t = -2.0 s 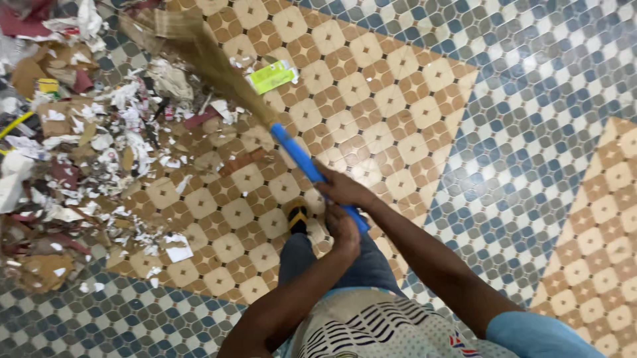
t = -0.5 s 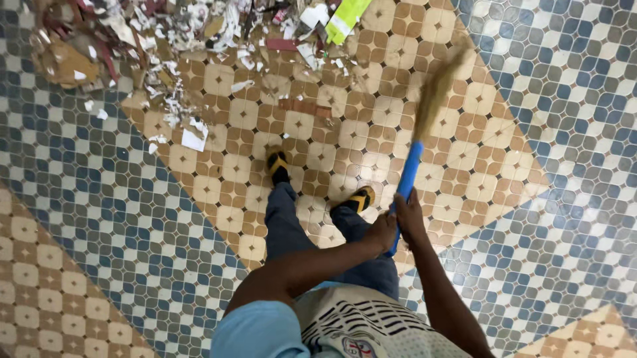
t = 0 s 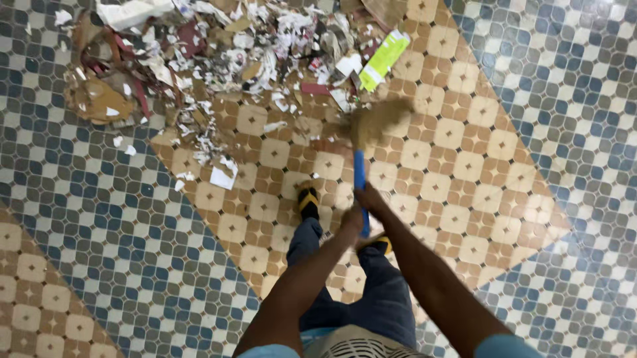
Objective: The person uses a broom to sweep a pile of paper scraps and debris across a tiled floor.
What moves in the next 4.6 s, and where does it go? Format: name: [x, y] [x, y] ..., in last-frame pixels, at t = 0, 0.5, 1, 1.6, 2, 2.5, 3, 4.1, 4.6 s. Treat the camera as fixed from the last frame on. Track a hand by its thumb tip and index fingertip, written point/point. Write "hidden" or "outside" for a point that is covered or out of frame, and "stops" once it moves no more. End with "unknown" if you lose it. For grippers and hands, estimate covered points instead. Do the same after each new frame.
grass broom with blue handle: [359, 151] [339, 72] [334, 196] [318, 118] [321, 213] [200, 68] [367, 145] [339, 16] [272, 50]
pile of paper scraps and debris: [219, 60] [219, 60] [219, 60] [219, 60] [219, 60] [219, 60] [219, 60] [219, 60] [181, 16]
lime green packet: [384, 61] [374, 42] [355, 48] stops
reddish-brown strip: [330, 146] [330, 146] [330, 146] [277, 102] stops
left hand: [356, 198]/[367, 215] [348, 168]/[356, 169] [329, 237]/[338, 252] [327, 214]/[332, 218] [317, 264]/[324, 271] [226, 157]/[239, 160] [346, 198]/[349, 206] [337, 127]/[345, 139] [272, 102]/[283, 117]
right hand: [353, 188]/[357, 184] [342, 144]/[359, 125] [322, 226]/[324, 227] [319, 189]/[332, 166] [311, 245]/[313, 243] [217, 134]/[229, 117] [346, 183]/[348, 180] [332, 82]/[344, 69] [270, 87]/[275, 85]

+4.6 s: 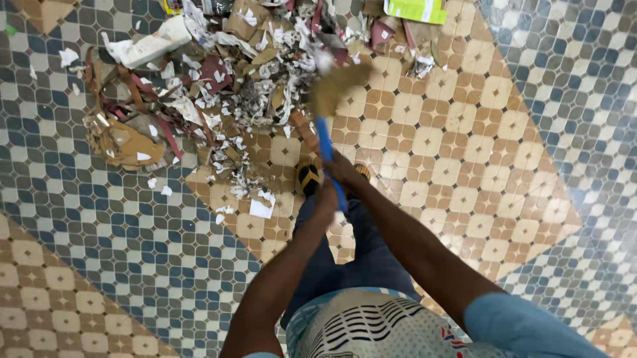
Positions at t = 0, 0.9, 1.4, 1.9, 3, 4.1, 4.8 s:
grass broom with blue handle: [320, 119] [436, 151] [380, 24] [463, 124] [508, 47] outside [358, 3]
pile of paper scraps and debris: [219, 85] [233, 65] [249, 60] [256, 41] [256, 41] [233, 7] [218, 28]
lime green packet: [416, 8] [416, 8] outside outside stops
left hand: [327, 175]/[335, 183] [409, 195]/[409, 203] [390, 112]/[404, 117] [430, 214]/[432, 218] [496, 165]/[492, 164] [402, 11]/[406, 15] [376, 62]/[391, 67]
right hand: [324, 162]/[325, 152] [414, 184]/[414, 183] [387, 91]/[393, 70] [442, 189]/[453, 176] [505, 135]/[513, 115] outside [368, 49]/[373, 41]

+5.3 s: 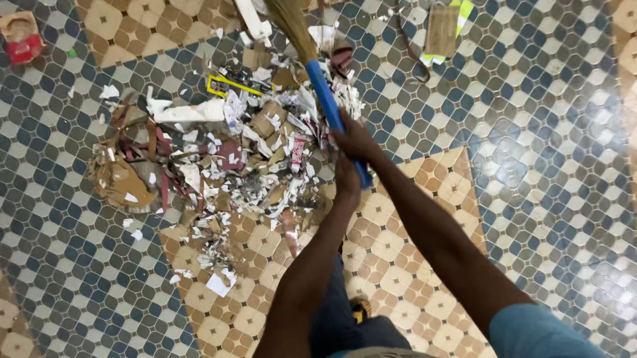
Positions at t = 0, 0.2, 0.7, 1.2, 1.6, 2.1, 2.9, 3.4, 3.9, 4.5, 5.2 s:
grass broom with blue handle: [312, 63] [356, 124] [341, 180] [327, 108] [373, 203] [348, 98] [473, 122] [381, 34] [542, 42] outside [378, 205]
pile of paper scraps and debris: [239, 139] [233, 142] [233, 142] [228, 145] [236, 126] stops
lime green packet: [457, 20] [457, 20] [457, 20] [457, 20] [457, 20] [457, 20] [457, 20] outside outside stops
rectangular cardboard piece: [441, 31] [441, 31] [441, 31] [441, 31] [441, 31] [441, 31] [441, 31] outside outside stops
thin dark strap: [408, 45] [408, 45] [408, 45] [408, 45] [408, 45] [408, 45] [408, 45] [382, 25] [373, 33] stops
left hand: [345, 155]/[348, 148] [362, 221]/[368, 217] [343, 237]/[354, 248] [346, 196]/[359, 204] [374, 261]/[384, 272] [378, 180]/[393, 182] [474, 172]/[480, 182] [437, 119]/[446, 123] [517, 101]/[518, 113] [472, 48]/[478, 46] [431, 178]/[429, 164]
right hand: [331, 129]/[340, 104] [358, 196]/[369, 172] [340, 221]/[341, 213] [339, 175]/[345, 155] [367, 243]/[374, 234] [367, 162]/[370, 138] [465, 153]/[466, 155] [418, 95]/[418, 72] [522, 83]/[523, 83] [466, 17]/outside [421, 191]/[402, 188]

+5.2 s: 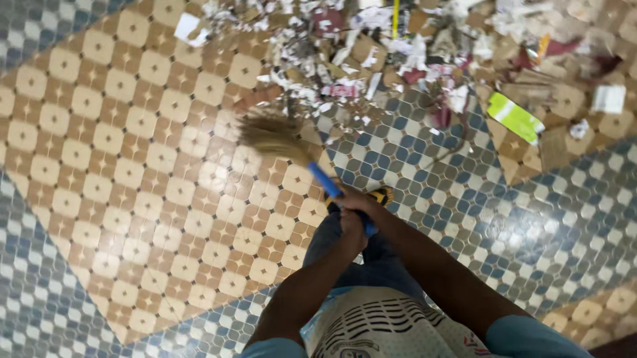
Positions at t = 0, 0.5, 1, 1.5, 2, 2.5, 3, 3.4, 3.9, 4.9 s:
grass broom with blue handle: [312, 165] [436, 90] [325, 151] [421, 134] [461, 87] [309, 132] [410, 30] [429, 18] [352, 69] [448, 4]
pile of paper scraps and debris: [368, 50] [368, 42] [372, 43] [392, 52] [400, 30] [400, 30] outside outside outside outside
left hand: [345, 205]/[356, 203] [395, 151]/[404, 157] [352, 219]/[365, 221] [427, 177]/[435, 181] [433, 206]/[431, 193] [347, 184]/[347, 185] [411, 105]/[408, 108] [416, 125]/[416, 124] [376, 124]/[376, 120] [443, 104]/[440, 104]
right hand: [332, 199]/[330, 185] [415, 134]/[418, 129] [347, 202]/[351, 186] [417, 168]/[416, 166] [440, 159]/[446, 143] [326, 168]/[331, 152] [401, 71]/[401, 68] [416, 83]/[421, 77] [355, 106]/[357, 99] [442, 72]/[445, 65]

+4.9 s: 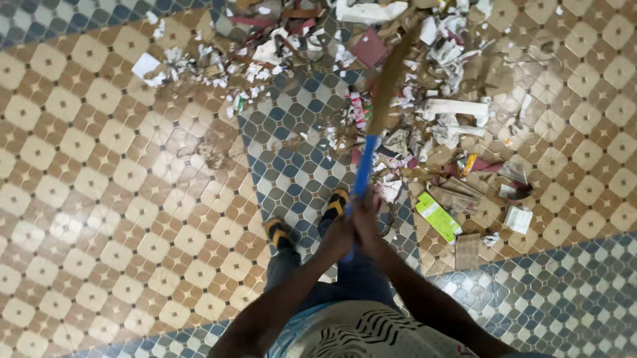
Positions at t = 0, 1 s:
grass broom with blue handle: [372, 137] [337, 176]
left hand: [353, 223]/[352, 220] [318, 269]/[319, 263]
right hand: [355, 197]/[362, 187] [315, 235]/[318, 226]

